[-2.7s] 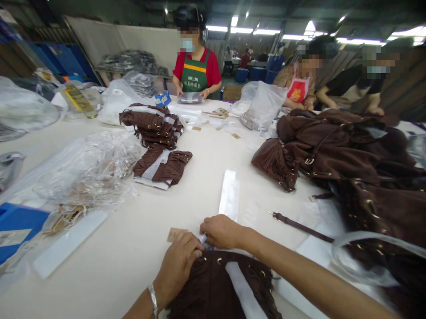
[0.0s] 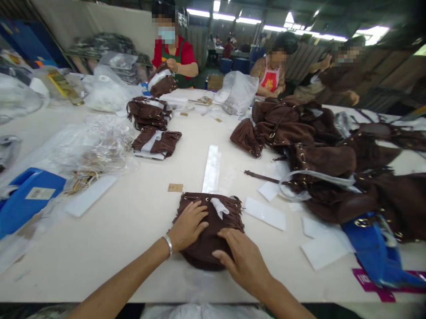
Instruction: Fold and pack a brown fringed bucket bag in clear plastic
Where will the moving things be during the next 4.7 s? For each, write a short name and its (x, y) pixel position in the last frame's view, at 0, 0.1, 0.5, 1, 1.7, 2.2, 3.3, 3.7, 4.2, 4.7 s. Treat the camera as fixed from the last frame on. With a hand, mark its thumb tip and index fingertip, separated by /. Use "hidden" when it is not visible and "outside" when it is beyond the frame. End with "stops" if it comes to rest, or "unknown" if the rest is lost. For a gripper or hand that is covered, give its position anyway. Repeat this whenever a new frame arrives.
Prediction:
brown fringed bucket bag: (208, 229) (207, 232) (208, 235) (216, 231) (215, 233) (210, 234) (216, 233) (214, 229) stops
white foam pad: (266, 214) (266, 214) (266, 214) (258, 209) (216, 278) (218, 255) (222, 249) (216, 251) (212, 252) (212, 252)
left hand: (205, 223)/(209, 214) (203, 223)/(207, 213) (202, 261)/(209, 241) (211, 256)/(215, 236) (190, 246)/(214, 241) (159, 233)/(180, 228) (206, 268)/(219, 255) (205, 265)/(217, 253) (155, 255)/(162, 249) (176, 251)/(180, 239)
right hand: (222, 249)/(220, 237) (225, 245)/(220, 235) (254, 253)/(247, 248) (270, 220)/(271, 209) (231, 309)/(228, 309) (221, 285)/(224, 288) (221, 262)/(218, 271) (223, 279)/(220, 282) (213, 270)/(205, 249) (215, 264)/(209, 252)

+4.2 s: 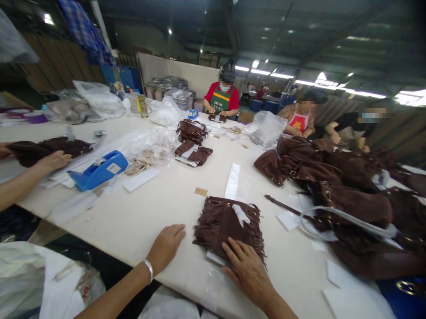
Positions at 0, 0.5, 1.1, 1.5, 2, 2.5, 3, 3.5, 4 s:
brown fringed bucket bag: (230, 230) (231, 231) (233, 228) (232, 229) (234, 229) (232, 231) (234, 230) (239, 232) (241, 232)
left hand: (182, 236)/(188, 234) (198, 241)/(203, 231) (199, 236)/(209, 228) (197, 238)/(206, 235) (224, 240)/(234, 230) (223, 245)/(234, 236) (230, 252)/(249, 250) (234, 253)/(250, 249) (235, 252)/(249, 246)
right hand: (228, 268)/(224, 245) (230, 265)/(226, 251) (230, 265)/(229, 245) (230, 266)/(226, 246) (229, 265)/(229, 249) (229, 263)/(228, 255) (252, 269)/(249, 261) (269, 263)/(270, 256) (266, 256)/(269, 261)

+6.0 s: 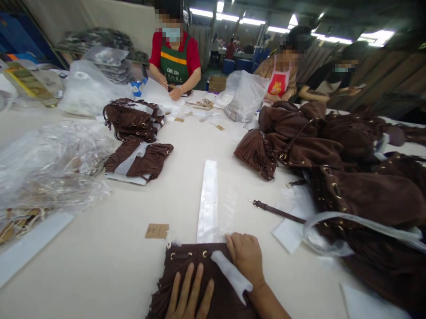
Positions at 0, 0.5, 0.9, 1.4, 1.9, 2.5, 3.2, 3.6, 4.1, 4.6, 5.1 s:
brown fringed bucket bag: (205, 285) outside outside (203, 313) outside outside outside outside outside outside outside
left hand: (203, 304)/(214, 283) outside/(214, 296) outside/(204, 296) outside/(208, 293) outside/(212, 305) outside/(215, 318) outside outside outside outside outside
right hand: (228, 237)/(231, 244) (231, 289)/(217, 271) (219, 292)/(209, 280) (221, 297)/(208, 282) (216, 318)/(209, 285) outside/(208, 292) outside/(210, 293) outside/(211, 292) outside/(215, 291) outside/(214, 294) outside

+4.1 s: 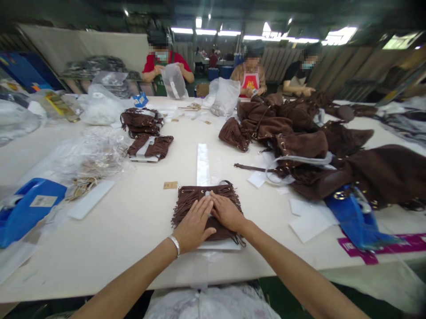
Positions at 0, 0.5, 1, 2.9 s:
left hand: (216, 230)/(216, 205) (214, 231)/(214, 207) (214, 231)/(213, 208) (205, 255)/(213, 208)
right hand: (212, 210)/(209, 198) (212, 211)/(209, 198) (218, 246)/(215, 234) unknown

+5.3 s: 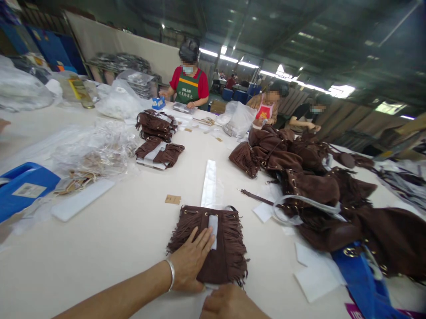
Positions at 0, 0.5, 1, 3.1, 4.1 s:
translucent plastic wrapping strip: (202, 303) (203, 295) (204, 286) (205, 305) (212, 251)
left hand: (203, 290)/(216, 239) (203, 288)/(216, 238) (205, 280)/(216, 237) (200, 287)/(216, 238) (207, 252)/(213, 229)

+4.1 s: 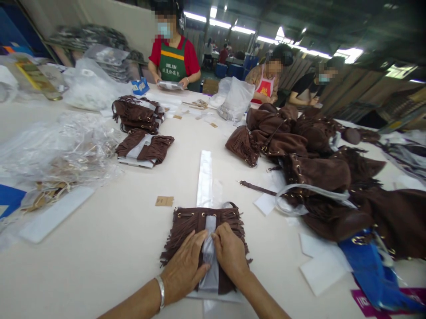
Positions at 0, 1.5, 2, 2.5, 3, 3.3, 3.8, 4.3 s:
brown fringed bucket bag: (206, 248) (206, 235) (205, 239) (206, 241) (207, 246) (206, 248) (202, 251) (202, 253)
translucent plastic wrapping strip: (210, 261) (213, 244) (213, 250) (213, 252) (214, 259) (213, 261) (211, 250) (207, 244)
left hand: (204, 263)/(210, 237) (201, 248)/(211, 237) (207, 260)/(212, 238) (204, 258)/(213, 237) (204, 262)/(214, 239) (205, 262)/(214, 239) (207, 267)/(212, 242) (203, 270)/(210, 249)
right hand: (217, 234)/(216, 239) (219, 179)/(219, 179) (212, 180)/(213, 181) (208, 178)/(208, 180) (208, 176)/(207, 177) (207, 176)/(207, 177) (213, 229)/(210, 230) (208, 259)/(205, 259)

